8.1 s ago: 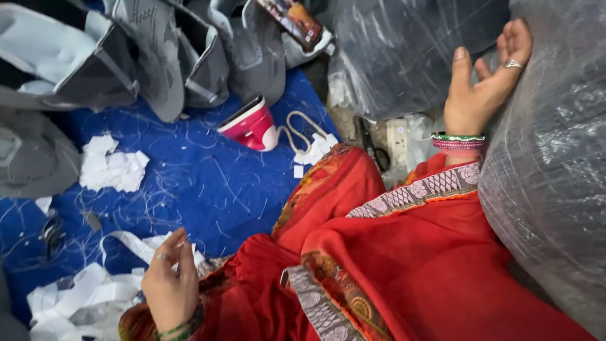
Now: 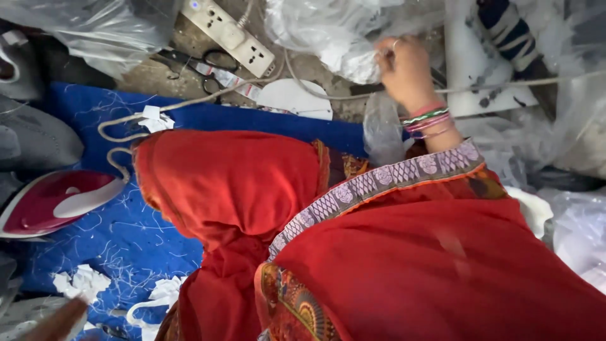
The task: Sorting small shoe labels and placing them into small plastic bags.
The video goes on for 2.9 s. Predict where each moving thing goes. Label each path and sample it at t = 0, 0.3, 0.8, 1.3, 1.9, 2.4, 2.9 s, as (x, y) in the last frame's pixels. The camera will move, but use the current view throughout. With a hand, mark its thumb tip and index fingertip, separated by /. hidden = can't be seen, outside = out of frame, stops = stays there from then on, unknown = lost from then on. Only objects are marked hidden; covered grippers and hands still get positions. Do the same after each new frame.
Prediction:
small clear bag of labels with crumpled top: (358, 62) (367, 67) (321, 106) (245, 116) (257, 198) (209, 214) (177, 227)
left hand: (130, 317)/(125, 280) (291, 162)/(288, 118) (312, 99)/(325, 89) (225, 118)/(229, 103) (182, 243)/(192, 220) outside outside
right hand: (379, 57)/(379, 49) (382, 45)/(378, 41) (440, 84)/(453, 82) (439, 130)/(444, 119) (250, 210)/(229, 216) (181, 328)/(147, 264) (166, 332)/(116, 296)

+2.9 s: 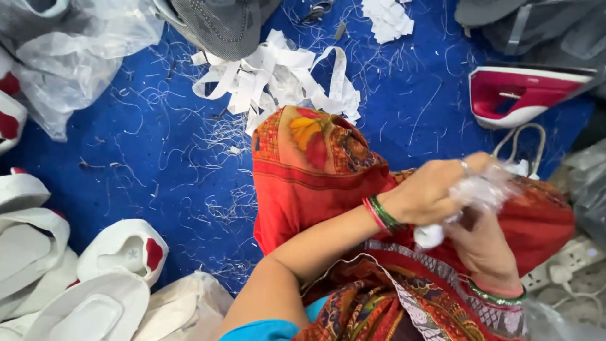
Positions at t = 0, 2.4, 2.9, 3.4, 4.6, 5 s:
small clear bag of labels with crumpled top: (466, 201) (400, 118) stops
long white printed label ribbon: (270, 78) (270, 78) (270, 78) (268, 78) (162, 159) (146, 162)
left hand: (476, 187)/(498, 164) (286, 254)/(297, 235) (267, 163)/(270, 154) (218, 94)/(204, 72) (243, 88)/(234, 64) (190, 118)/(187, 113)

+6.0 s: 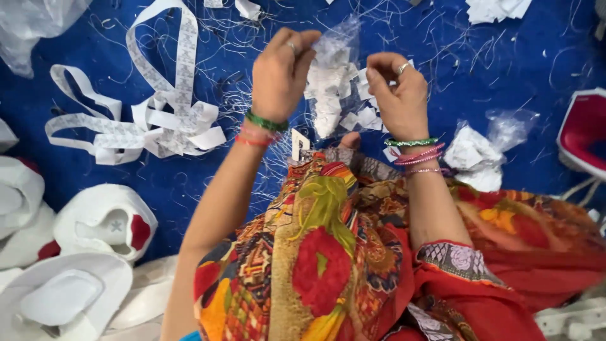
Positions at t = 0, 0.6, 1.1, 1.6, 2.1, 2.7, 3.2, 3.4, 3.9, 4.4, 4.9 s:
flat clear bag of white labels: (330, 83) (320, 85) (331, 75) (361, 130) (381, 151) (403, 138) (411, 135) (413, 134) (413, 137) (356, 136) (347, 133)
left hand: (313, 52)/(317, 41) (276, 59)/(274, 42) (343, 114)/(343, 87) (365, 168)/(362, 159) (349, 77)/(350, 61) (364, 118)/(347, 101) (386, 134)/(380, 102) (389, 136)/(383, 104) (390, 144)/(387, 109) (340, 138)/(326, 107) (390, 92)/(399, 71)
right hand: (369, 73)/(369, 63) (364, 115)/(372, 103) (375, 91)/(377, 90) (389, 139)/(386, 132) (422, 169)/(418, 164) (454, 155)/(466, 155) (456, 164)/(459, 158) (453, 166)/(455, 158) (430, 167)/(436, 151) (390, 178)/(384, 170) (443, 109)/(451, 101)

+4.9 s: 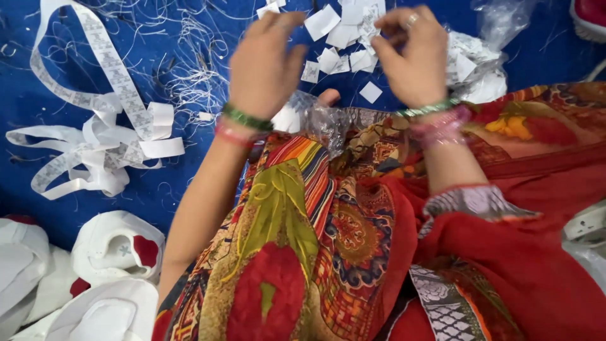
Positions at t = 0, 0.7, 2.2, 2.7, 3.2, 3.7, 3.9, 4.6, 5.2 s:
bunch of small white labels: (362, 17) (366, 5) (359, 13) (367, 19) (371, 30) (346, 33) (333, 45) (338, 33) (345, 32)
small white square label: (268, 23) (268, 23) (268, 23) (268, 23) (268, 23) (268, 23) (267, 20) (265, 9) hidden
small white square label: (275, 3) (275, 3) (275, 3) (275, 3) outside outside hidden hidden hidden
left hand: (298, 47)/(298, 18) (362, 6)/outside (335, 17)/outside outside (254, 2)/outside outside (270, 7)/outside (256, 4)/(259, 2) (328, 57)/(329, 49)
right hand: (376, 41)/(382, 27) (402, 15)/(409, 5) (377, 9)/(371, 5) (362, 21)/(359, 16) (363, 10)/(351, 12) (337, 20)/(328, 22) (345, 4)/(314, 24) outside/(319, 5) outside/(321, 9)

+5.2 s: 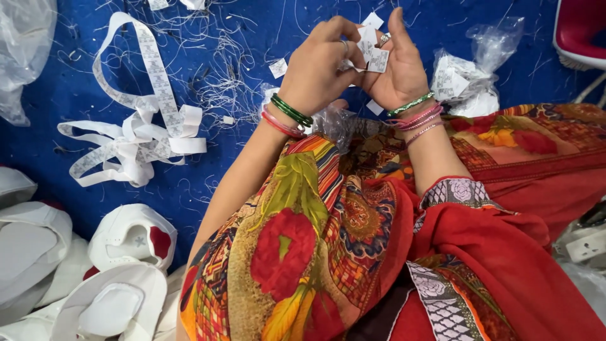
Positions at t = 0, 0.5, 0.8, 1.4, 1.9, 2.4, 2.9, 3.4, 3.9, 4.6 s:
bunch of small white labels: (370, 52) (367, 57) (364, 57) (359, 55) (374, 50) (363, 56) (360, 57) (360, 57) (349, 63) (347, 72)
small white square label: (278, 68) (278, 68) (278, 68) (278, 68) (278, 68) (274, 71) (309, 63) (304, 83) stops
left hand: (356, 72)/(357, 64) (347, 58)/(354, 49) (344, 49)/(343, 43) (327, 43)/(327, 38) (239, 22)/(228, 12) (275, 75)/(266, 67) (298, 58)/(298, 59) (253, 40)/(253, 29) (336, 63)/(326, 57) (251, 7)/outside
right hand: (404, 13)/(351, 30) (403, 15)/(347, 29) (401, 17)/(347, 31) (356, 53)/(346, 42) (366, 43)/(359, 35) (377, 29)/(353, 33) (374, 32)/(347, 37) (383, 23)/(344, 34) (350, 48)/(331, 46) (345, 56)/(332, 53)

